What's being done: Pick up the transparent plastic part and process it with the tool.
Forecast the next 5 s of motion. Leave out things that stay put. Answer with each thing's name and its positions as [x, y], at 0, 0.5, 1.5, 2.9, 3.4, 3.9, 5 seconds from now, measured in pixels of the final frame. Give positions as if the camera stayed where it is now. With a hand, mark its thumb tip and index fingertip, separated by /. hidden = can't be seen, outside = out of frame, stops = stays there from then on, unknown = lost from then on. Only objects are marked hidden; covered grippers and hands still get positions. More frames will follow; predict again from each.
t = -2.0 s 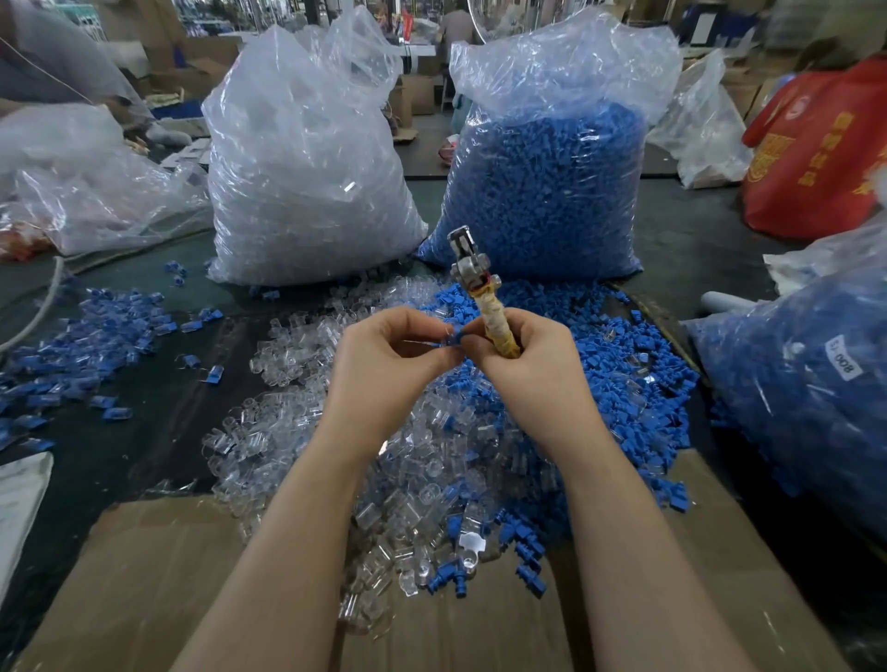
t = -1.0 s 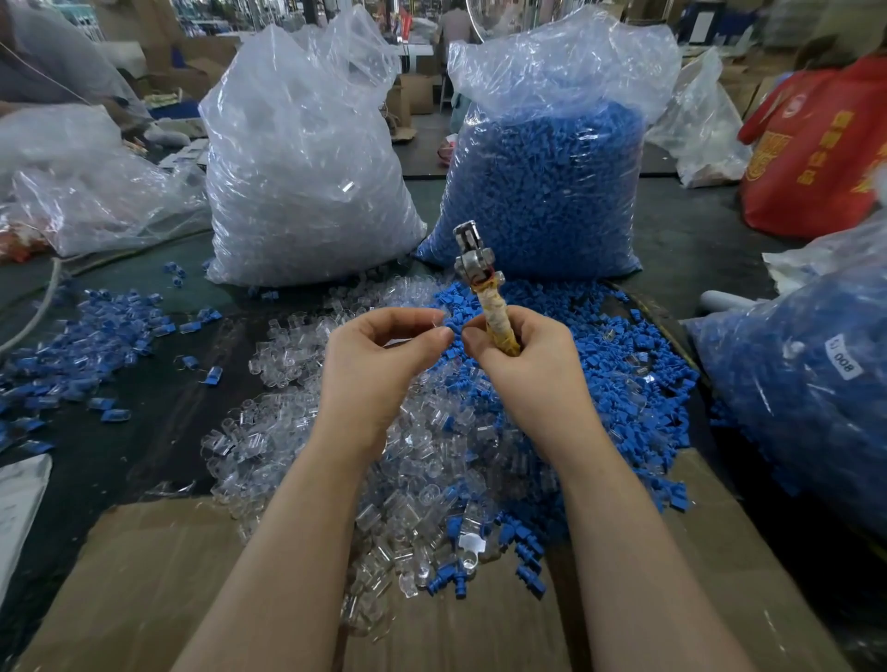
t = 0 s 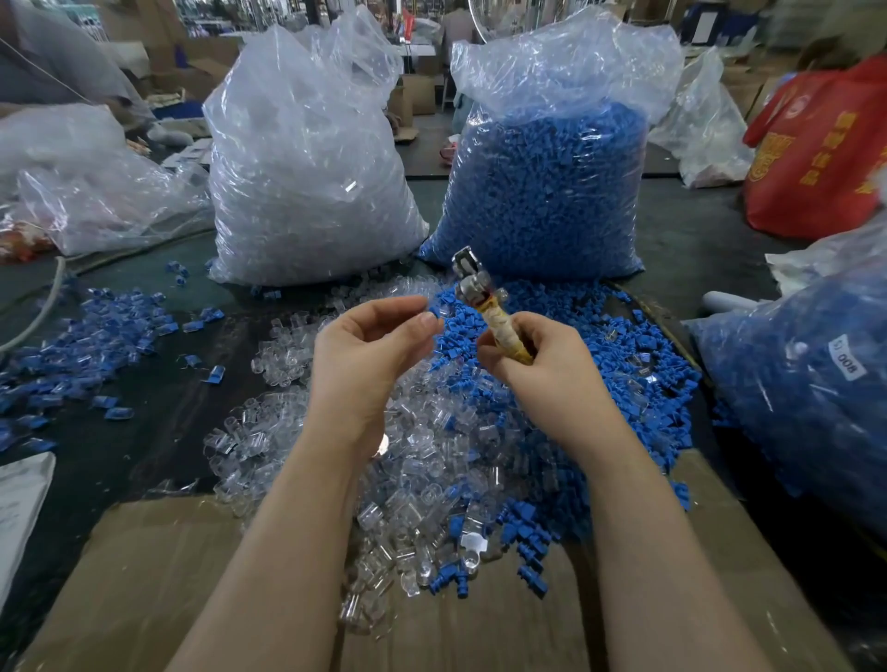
metal pliers with taped yellow handle: [492, 310] [482, 301] [487, 304] [467, 341] [510, 325] [538, 337] [531, 362]
small clear and blue plastic parts: [434, 308] [451, 324] [441, 320] [424, 310] [243, 329] hidden hidden
left hand: [438, 321]/[427, 304] [452, 338]/[447, 324] [445, 338]/[437, 322] [424, 321]/[410, 300] [236, 320]/[245, 324] [213, 345]/[219, 333] [349, 368]/[345, 374]
right hand: [478, 346]/[484, 353] [464, 332]/[471, 342] [466, 343]/[471, 346] [489, 386]/[474, 379] [517, 352]/[525, 351] [555, 368]/[566, 366] [548, 388]/[562, 382]

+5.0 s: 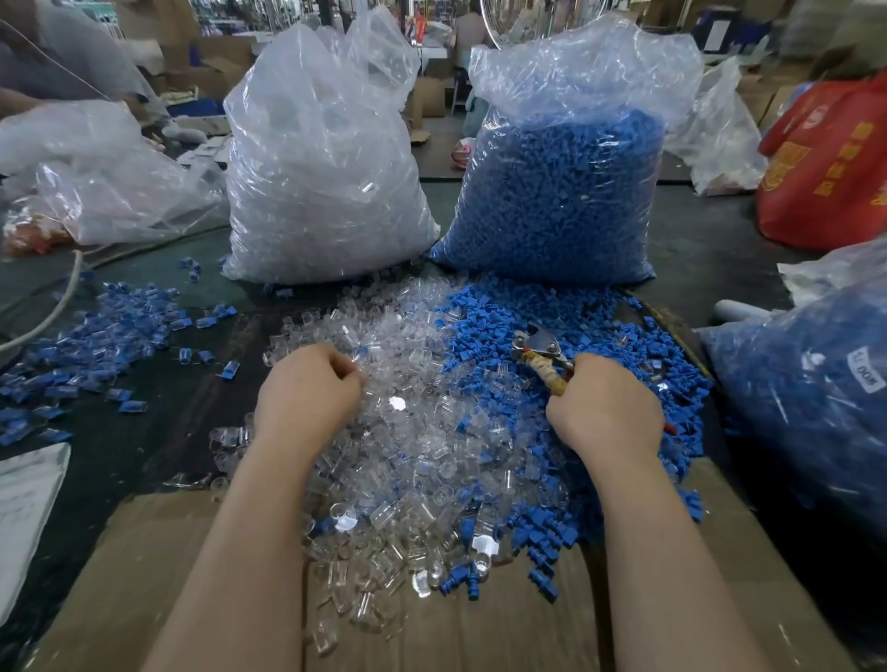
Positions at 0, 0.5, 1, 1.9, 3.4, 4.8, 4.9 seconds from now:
metal pliers with taped yellow handle: [543, 366] [537, 367] [533, 365] [533, 366] [526, 302] [508, 304] [507, 305]
small clear and blue plastic parts: hidden hidden [442, 351] [457, 347] [466, 346] [472, 342] [472, 339]
left hand: [362, 368]/[358, 373] [413, 355]/[408, 333] [446, 368]/[446, 342] [460, 362]/[460, 339] [477, 364]/[478, 329] [478, 358]/[478, 331] [472, 354]/[474, 329]
right hand: [560, 393]/[574, 387] [555, 391]/[566, 382] [550, 386]/[567, 380] [553, 391]/[568, 392] [490, 339]/[499, 340] [481, 345]/[495, 334] [479, 345]/[492, 334]

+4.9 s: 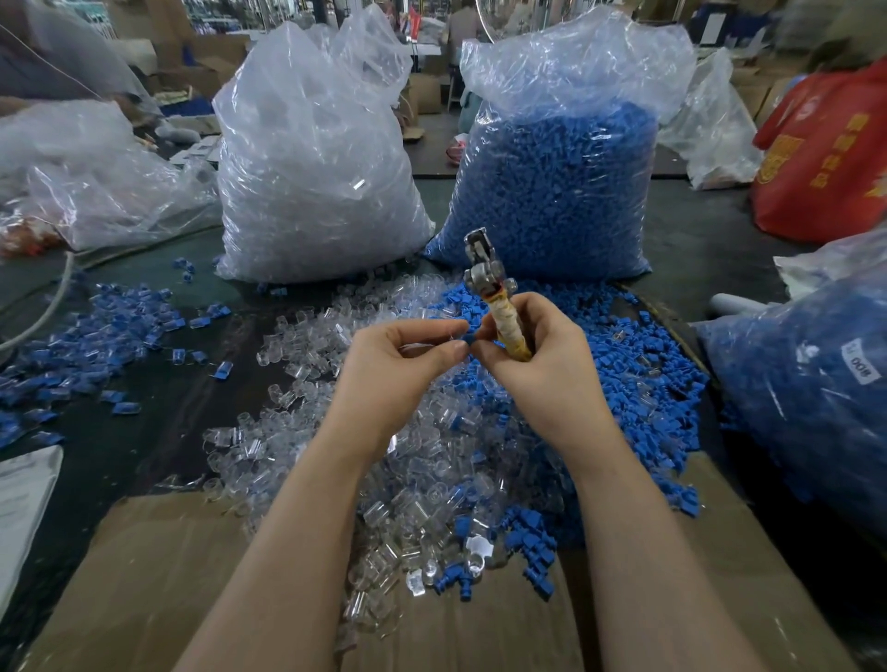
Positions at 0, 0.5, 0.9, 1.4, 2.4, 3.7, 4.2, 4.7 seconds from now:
metal pliers with taped yellow handle: [499, 301] [501, 303] [487, 310] [497, 317] [484, 316] [478, 349] stops
small clear and blue plastic parts: [464, 335] [453, 320] [459, 324] [443, 315] [462, 330] [435, 315] stops
left hand: [465, 351]/[467, 326] [455, 336]/[450, 315] [458, 343]/[455, 319] [447, 332]/[437, 309] [460, 342]/[461, 325] [438, 330]/[425, 301] [431, 330]/[423, 299] [434, 327]/[422, 294]
right hand: [472, 342]/[485, 331] [476, 330]/[478, 336] [462, 341]/[467, 339] [478, 350]/[480, 349] [466, 346]/[470, 346] [495, 392]/[479, 384] stops

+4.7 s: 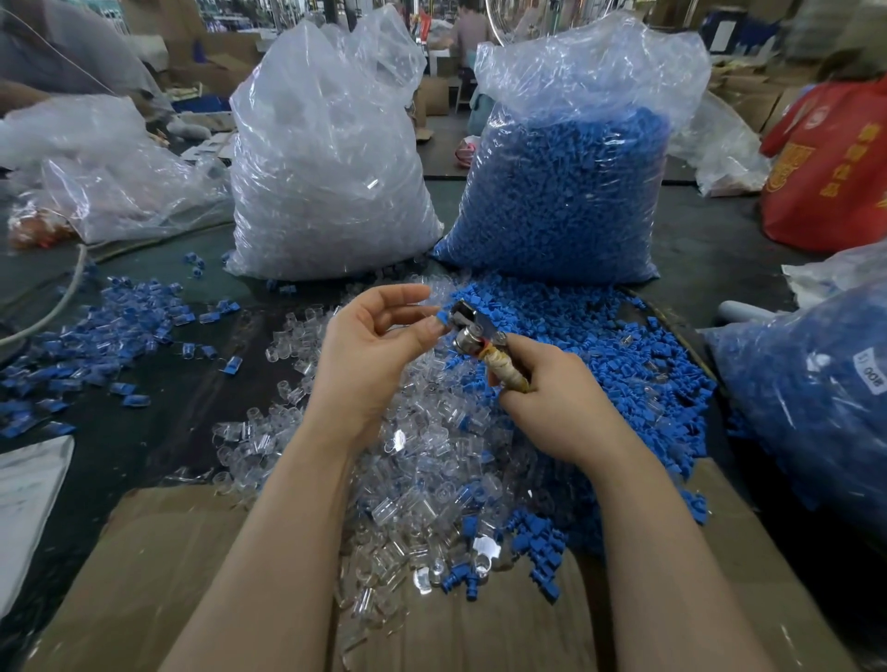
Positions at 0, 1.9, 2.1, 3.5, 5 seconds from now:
metal pliers with taped yellow handle: [489, 353] [510, 335] [508, 337] [577, 340] [532, 325]
small clear and blue plastic parts: [442, 316] hidden [204, 358] hidden hidden
right hand: [506, 392]/[490, 379] [523, 374]/[516, 356] [520, 372]/[516, 351] [585, 385]/[630, 373] [538, 358]/[550, 359]

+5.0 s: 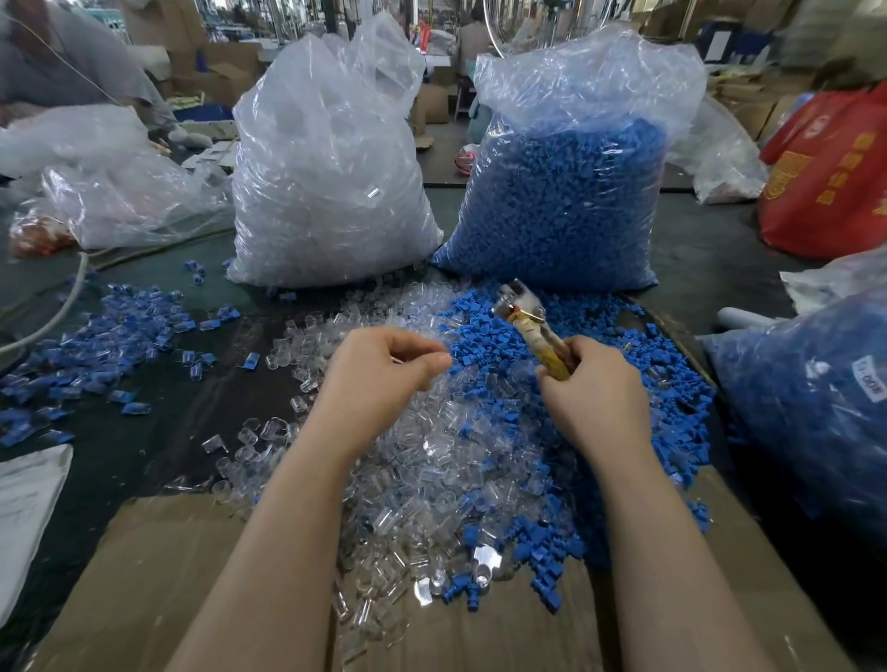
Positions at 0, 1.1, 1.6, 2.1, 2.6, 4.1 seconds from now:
metal pliers with taped yellow handle: [532, 333] [500, 305] [506, 299] [531, 286] [522, 292] [513, 293]
small clear and blue plastic parts: [446, 351] [485, 345] [477, 339] [479, 347] [484, 335] [479, 327]
left hand: [451, 351]/[451, 346] [482, 351]/[484, 346] [475, 348]/[478, 340] [481, 355]/[474, 349] [481, 340]/[475, 334] [484, 345]/[478, 321]
right hand: [539, 365]/[551, 367] [482, 361]/[497, 361] [482, 347]/[478, 339] [490, 338]/[498, 338] [487, 338]/[499, 342] [487, 337]/[493, 347]

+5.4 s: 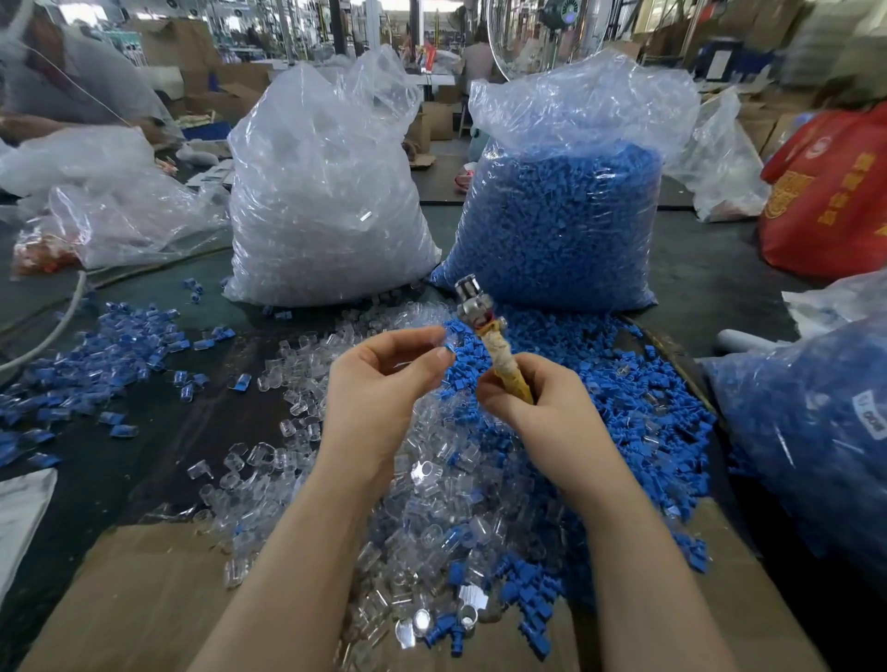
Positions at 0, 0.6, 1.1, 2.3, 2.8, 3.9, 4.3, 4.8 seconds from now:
metal pliers with taped yellow handle: [492, 337] [501, 318] [513, 319] [478, 372] [479, 367] [538, 389] [534, 392] [530, 393]
small clear and blue plastic parts: [448, 341] [469, 355] [462, 347] [433, 337] [402, 328] hidden hidden hidden
left hand: [450, 356]/[446, 333] [469, 366]/[468, 343] [462, 360]/[457, 338] [436, 346]/[424, 322] [400, 342]/[399, 321] [309, 422]/[301, 426] [347, 404]/[341, 408] [414, 369]/[416, 369]
right hand: [474, 389]/[484, 396] [479, 360]/[483, 380] [480, 365]/[483, 378] [497, 433]/[491, 417] [492, 419]/[496, 407] [560, 423]/[578, 421] [565, 430]/[575, 432] [559, 429]/[570, 430]

